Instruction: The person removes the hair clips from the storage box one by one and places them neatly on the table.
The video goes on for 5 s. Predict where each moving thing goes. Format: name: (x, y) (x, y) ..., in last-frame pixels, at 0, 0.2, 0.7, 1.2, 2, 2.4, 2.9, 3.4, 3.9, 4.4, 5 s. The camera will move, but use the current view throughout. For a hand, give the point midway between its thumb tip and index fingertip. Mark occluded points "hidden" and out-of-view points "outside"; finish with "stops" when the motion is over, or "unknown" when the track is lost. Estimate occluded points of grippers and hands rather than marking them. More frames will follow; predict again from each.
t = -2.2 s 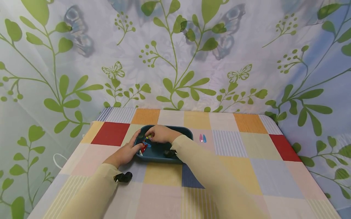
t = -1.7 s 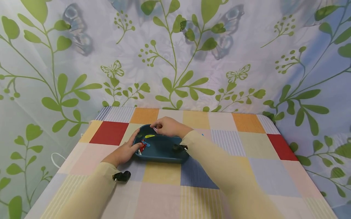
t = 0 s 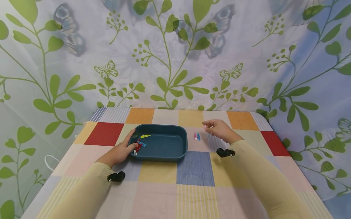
light pink hair clip: (206, 127) (207, 130) (204, 133) (203, 136) stops
right hand: (206, 126) (208, 130) (208, 133) (205, 136) stops

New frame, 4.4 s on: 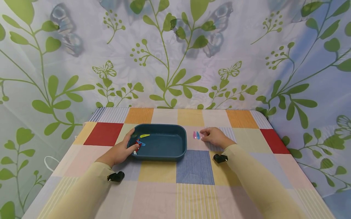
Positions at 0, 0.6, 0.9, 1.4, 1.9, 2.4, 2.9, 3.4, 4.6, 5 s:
right hand: (204, 136) (204, 136) (204, 136) (204, 136) (204, 134) (187, 122) (155, 131) (147, 135) (143, 139) (142, 142)

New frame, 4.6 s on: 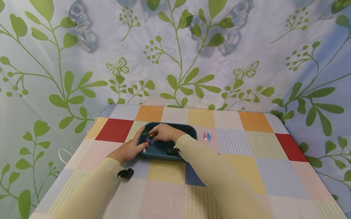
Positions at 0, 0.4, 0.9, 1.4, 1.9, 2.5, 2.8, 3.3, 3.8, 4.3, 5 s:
blue hair clip: (150, 141) (150, 141) (149, 141) (149, 140) (150, 140) (151, 139) (154, 135) (165, 129) (178, 124) (191, 118) (214, 123)
right hand: (153, 138) (152, 140) (151, 141) (151, 141) (152, 141) (154, 139) (156, 138) (160, 131) (175, 122) (196, 119) (216, 123)

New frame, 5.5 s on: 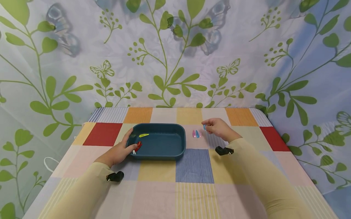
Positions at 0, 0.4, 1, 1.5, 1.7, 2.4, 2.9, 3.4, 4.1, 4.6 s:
blue hair clip: (205, 127) (205, 130) (204, 134) stops
right hand: (206, 126) (209, 130) (207, 133) (207, 134) (207, 134) (207, 135) (207, 135) (207, 135) (207, 128) (183, 121)

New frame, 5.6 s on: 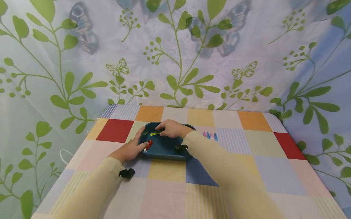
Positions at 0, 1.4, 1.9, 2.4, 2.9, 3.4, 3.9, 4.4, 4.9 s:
yellow hair clip: (155, 134) (153, 139) (153, 140) (154, 140) (155, 139) (156, 138) (160, 137) (168, 129) (182, 124)
right hand: (160, 133) (155, 140) (154, 140) (156, 141) (156, 140) (157, 139) (160, 135) (169, 127) (183, 123)

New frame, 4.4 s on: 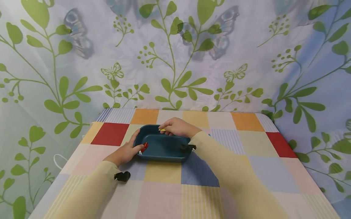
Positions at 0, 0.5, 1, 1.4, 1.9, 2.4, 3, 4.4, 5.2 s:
yellow hair clip: (162, 130) (176, 125) (196, 123) (211, 125) (215, 134) (215, 138) stops
right hand: (163, 129) (177, 125) (197, 122) (212, 124) (218, 133) (217, 136) stops

